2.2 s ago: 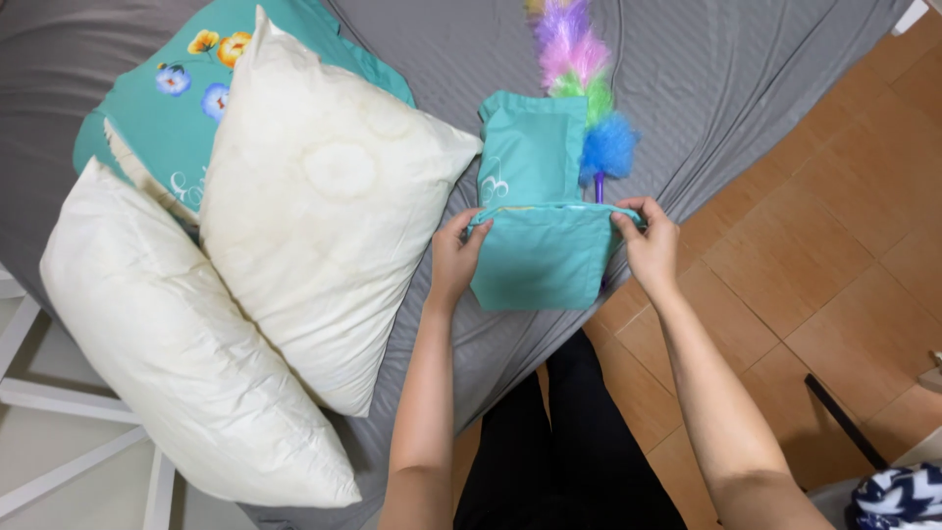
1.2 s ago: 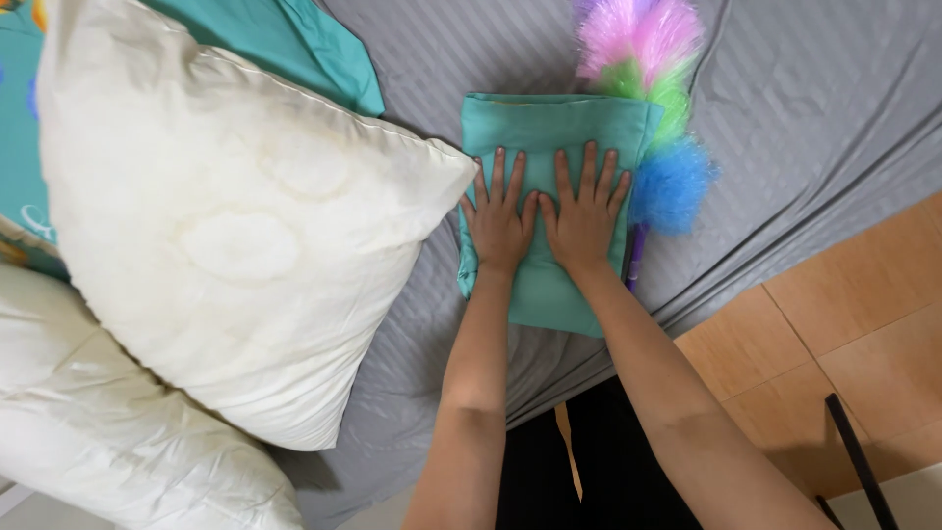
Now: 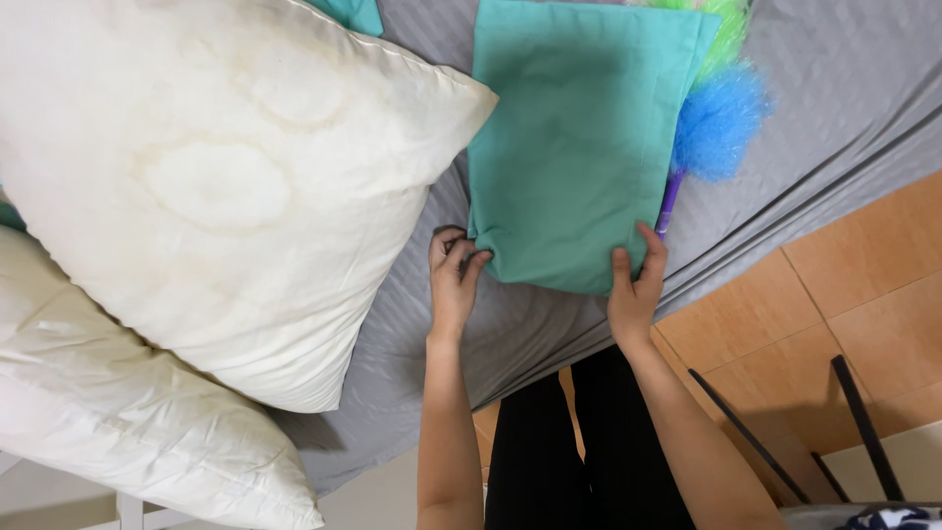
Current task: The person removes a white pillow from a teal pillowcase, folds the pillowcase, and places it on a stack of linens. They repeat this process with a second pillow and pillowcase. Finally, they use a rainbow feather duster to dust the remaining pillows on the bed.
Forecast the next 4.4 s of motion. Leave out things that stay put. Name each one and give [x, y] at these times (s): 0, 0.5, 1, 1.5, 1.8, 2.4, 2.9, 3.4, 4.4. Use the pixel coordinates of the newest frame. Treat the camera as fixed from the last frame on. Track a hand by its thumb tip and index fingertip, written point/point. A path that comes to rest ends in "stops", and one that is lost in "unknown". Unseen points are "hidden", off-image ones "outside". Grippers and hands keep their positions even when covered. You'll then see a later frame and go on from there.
folded teal pillowcase: [577, 147] [585, 151] [578, 145] [586, 146] [581, 161] [623, 246] [565, 253] [723, 460] outside
left hand: [483, 252]/[476, 245] [513, 223]/[503, 207] [461, 248]/[463, 236] [557, 182]/[538, 141] [516, 160]/[456, 142] [476, 277]/[479, 246] [499, 252]/[456, 239] [602, 374]/[583, 327] outside
right hand: [621, 248]/[634, 228] [640, 237]/[649, 222] [639, 240]/[656, 229] [572, 176]/[597, 135] [627, 151]/[668, 152] [720, 336]/[705, 287] [615, 226]/[659, 204] [757, 423]/[755, 394] outside

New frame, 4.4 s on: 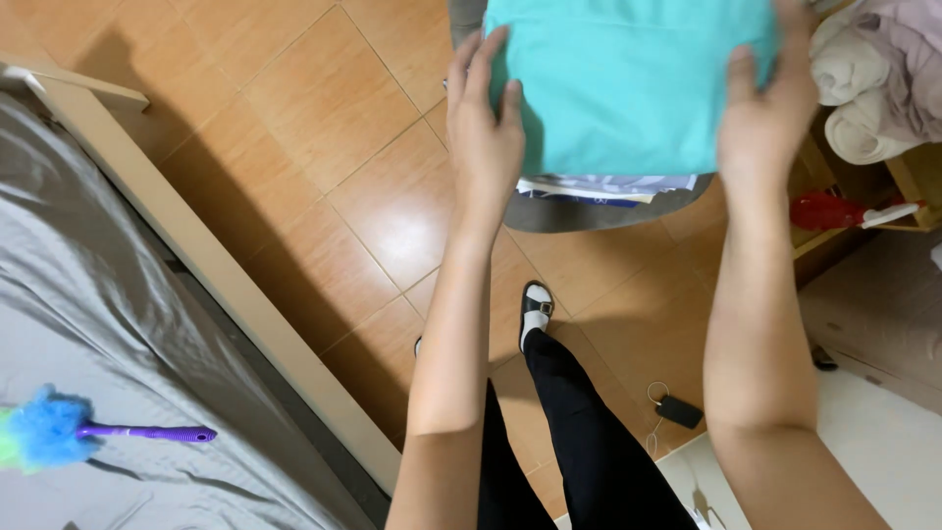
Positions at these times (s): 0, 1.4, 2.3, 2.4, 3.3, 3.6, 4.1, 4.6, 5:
folded teal pillowcase: [626, 81] [451, 370] hidden hidden hidden hidden hidden hidden hidden
left hand: [514, 83]/[500, 26] outside outside outside outside outside outside outside outside
right hand: [734, 56]/outside [332, 505]/[298, 491] outside outside outside outside [173, 490]/[160, 462] [190, 486]/[154, 469] outside

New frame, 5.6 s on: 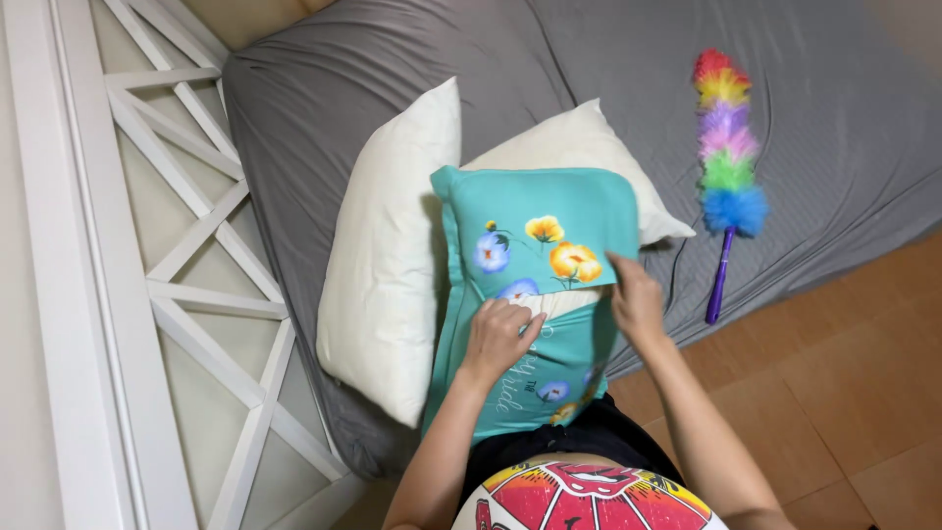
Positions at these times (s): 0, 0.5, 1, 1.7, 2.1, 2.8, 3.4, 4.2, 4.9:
teal floral pillowcase: [533, 280] [526, 276] [511, 302] [550, 318] [542, 270] [553, 255] [609, 288] [616, 281] [584, 279]
white pillow with tag: [556, 305] [522, 352] [524, 395] [519, 410] [510, 360] [523, 349] [521, 363] [498, 364] [506, 383]
left hand: [540, 313]/[525, 329] [480, 300]/[475, 275] [502, 326]/[509, 305] [475, 334]/[452, 284] [469, 286]/[465, 256] [475, 291]/[482, 256] [492, 250]/[507, 239] [501, 287]/[524, 266] [473, 317]/[494, 300]
right hand: [615, 274]/[610, 252] [558, 310]/[565, 316] [552, 321]/[554, 257] [559, 330]/[551, 321] [540, 316]/[537, 300] [490, 293]/[499, 271] [505, 341]/[505, 314] [554, 347]/[545, 322] [568, 305]/[552, 265]

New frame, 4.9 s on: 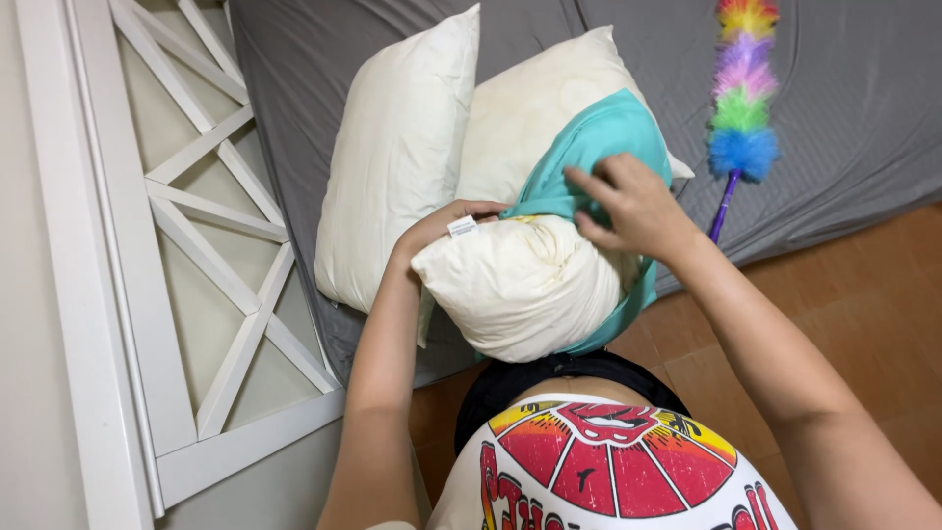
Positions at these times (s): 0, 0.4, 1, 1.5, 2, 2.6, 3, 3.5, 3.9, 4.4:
teal floral pillowcase: [603, 169] [589, 164] [591, 165] [588, 158] [589, 180] [587, 167] [587, 157] [620, 289] [598, 238] [581, 245]
white pillow with tag: [527, 283] [515, 272] [525, 270] [531, 265] [541, 271] [529, 257] [537, 250] [535, 185] [446, 165] [438, 175]
left hand: [493, 230]/[513, 217] [593, 262]/[534, 219] [567, 228]/[556, 232] [575, 249]/[563, 257] [563, 275]/[551, 277] [594, 214]/[571, 211] [596, 237]/[581, 245] [448, 209]/[439, 229] [364, 222]/[377, 204] [466, 225]/[456, 226]
right hand: [587, 205]/[572, 162] [564, 222]/[550, 181] [573, 212]/[556, 168] [579, 191]/[564, 148] [612, 183]/[597, 165] [604, 176]/[592, 160] [611, 142]/[614, 140] [663, 148]/[665, 132] [570, 165]/[557, 148] [493, 280]/[501, 253]

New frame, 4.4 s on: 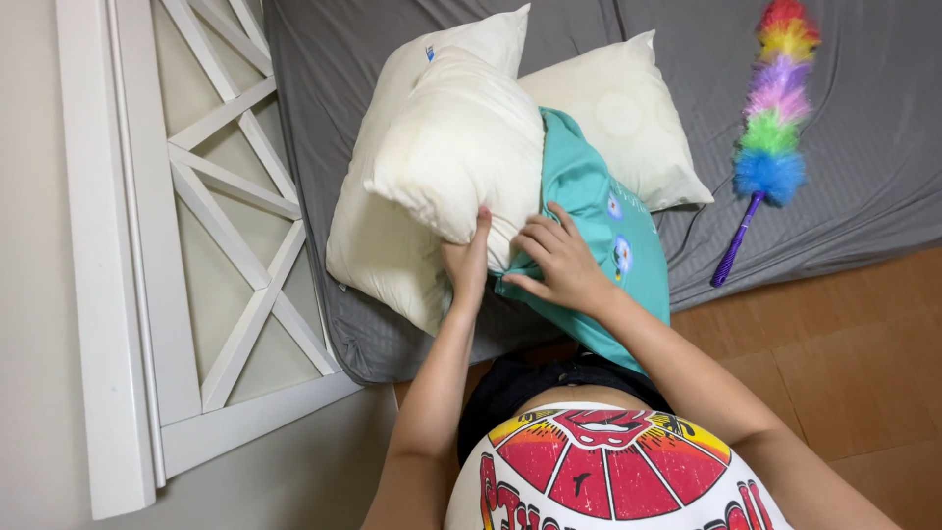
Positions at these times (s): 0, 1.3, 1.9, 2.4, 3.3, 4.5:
teal floral pillowcase: [603, 243] [610, 287] [565, 217] [541, 213] [563, 255] [473, 220]
white pillow with tag: [464, 155] [573, 118] [649, 69] [602, 83] [625, 114] [739, 139]
left hand: [487, 209]/[476, 209] [567, 237]/[564, 234] [684, 180]/[663, 156] [582, 203]/[579, 177] [565, 177]/[523, 158] [523, 195]/[529, 183]
right hand: [509, 268]/[520, 242] [574, 224]/[609, 166] [719, 165]/[753, 141] [625, 218]/[636, 194] [578, 242]/[578, 232] [772, 132]/[775, 183]

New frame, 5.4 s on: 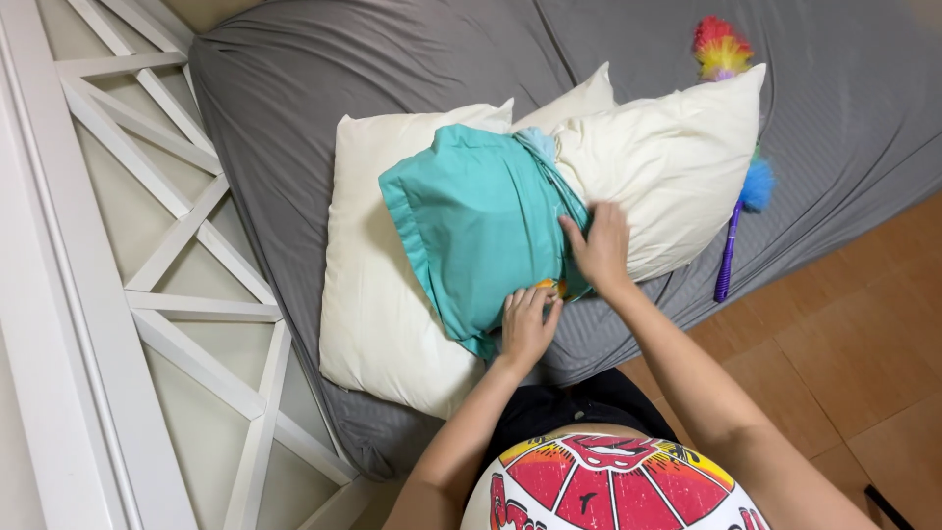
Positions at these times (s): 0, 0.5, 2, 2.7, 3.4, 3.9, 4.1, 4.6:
teal floral pillowcase: [478, 228] [459, 203] [481, 136] [434, 273] [450, 199] [486, 271] [531, 278] [589, 264]
white pillow with tag: [640, 184] [639, 192] [598, 253] [714, 310] [755, 129] [760, 79] stops
left hand: [557, 307]/[551, 288] [534, 271]/[520, 262] [534, 240]/[533, 228] [276, 270]/[171, 268] [396, 181]/[366, 143] [510, 205]/[512, 160] [533, 223]/[536, 180] [546, 233]/[540, 222]
right hand: [561, 223]/[584, 211] [561, 255]/[547, 235] [553, 287]/[580, 214] [718, 248]/[722, 224] [845, 140]/[865, 120] [512, 275]/[526, 191] [563, 237]/[546, 228] [607, 227]/[592, 208]

